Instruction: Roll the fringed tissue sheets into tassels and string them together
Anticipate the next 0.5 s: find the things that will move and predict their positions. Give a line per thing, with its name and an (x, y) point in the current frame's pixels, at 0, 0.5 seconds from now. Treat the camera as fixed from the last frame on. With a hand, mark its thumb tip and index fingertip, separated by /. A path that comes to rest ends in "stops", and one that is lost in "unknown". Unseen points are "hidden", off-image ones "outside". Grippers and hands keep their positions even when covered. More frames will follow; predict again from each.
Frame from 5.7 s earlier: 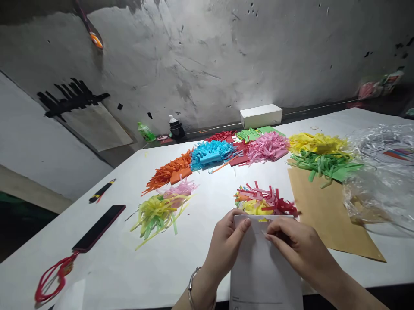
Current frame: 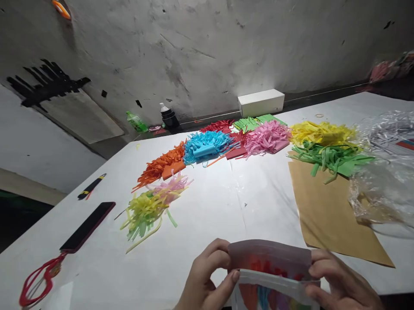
printed tassel garland package: (270, 280) (276, 286)
left hand: (233, 267)/(231, 275) (243, 275)/(255, 276)

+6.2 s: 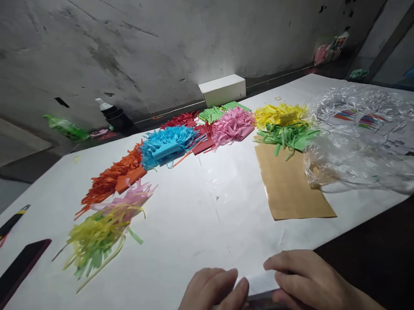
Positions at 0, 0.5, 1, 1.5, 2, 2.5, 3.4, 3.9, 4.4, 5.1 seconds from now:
printed tassel garland package: (261, 291) outside (216, 261) (235, 270) (228, 278) (233, 279) (238, 267) (239, 264) (215, 304) outside
tan sticker sheet: (291, 185) (291, 185) (288, 198) (284, 211) (272, 207) (264, 200) (268, 194) stops
small clear round sticker: hidden hidden hidden hidden hidden hidden hidden hidden (260, 217) (244, 228)
right hand: (280, 294)/(271, 288) outside (301, 238)/(298, 222) (308, 246)/(292, 242) (277, 241)/(267, 231) (262, 233)/(257, 238) (265, 227)/(259, 223) (267, 229)/(260, 231) (261, 298)/(264, 226) (226, 287)/(232, 299)

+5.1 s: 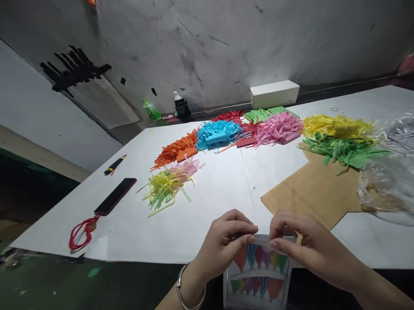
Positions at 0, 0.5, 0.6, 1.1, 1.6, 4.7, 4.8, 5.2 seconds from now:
printed tassel garland package: (257, 274) (258, 263) (258, 263) (261, 265) (272, 269) (279, 265) (286, 262) (279, 265)
small clear round sticker: (288, 208) (276, 210) (274, 210) (292, 225) hidden hidden hidden hidden
left hand: (255, 237)/(260, 233) (256, 233)/(261, 228) (256, 232)/(260, 226) (258, 242)/(258, 214) (264, 257)/(262, 224) (281, 284)/(278, 253) (280, 285)/(276, 250) (283, 287)/(280, 249)
right hand: (270, 240)/(276, 249) (272, 229)/(270, 217) (274, 231)/(270, 220) (297, 240)/(289, 231) (299, 245)/(289, 245) unknown

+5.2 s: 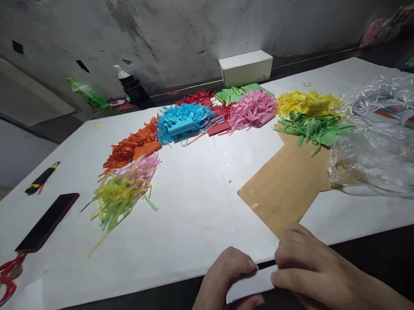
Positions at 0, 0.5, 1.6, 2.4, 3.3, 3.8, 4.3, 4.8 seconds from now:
printed tassel garland package: (256, 288) (252, 292) (241, 300) (252, 298) (256, 289) (269, 285) (257, 283) (265, 272)
left hand: outside/(256, 269) outside/(255, 272) outside/(258, 283) outside/(262, 285) (259, 307)/(253, 279) (253, 300)/(250, 275) (254, 296)/(251, 273) (248, 289)/(247, 266)
right hand: (290, 277)/(274, 287) (285, 282)/(285, 302) (280, 296)/(287, 296) (286, 294)/(282, 284) (282, 273)/(285, 283) (283, 248)/(280, 259) (277, 272)/(283, 284) (299, 279)/(284, 276)

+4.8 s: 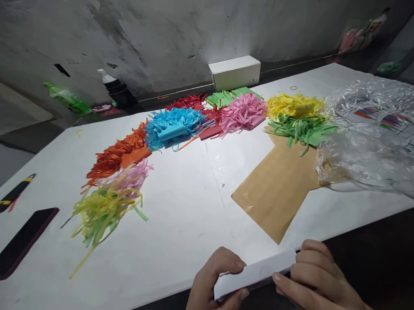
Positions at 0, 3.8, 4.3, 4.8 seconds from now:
printed tassel garland package: (256, 277) (172, 62) stops
right hand: (293, 280)/(278, 278) (330, 151)/(324, 152) (310, 137)/(311, 132) (309, 131)/(311, 126)

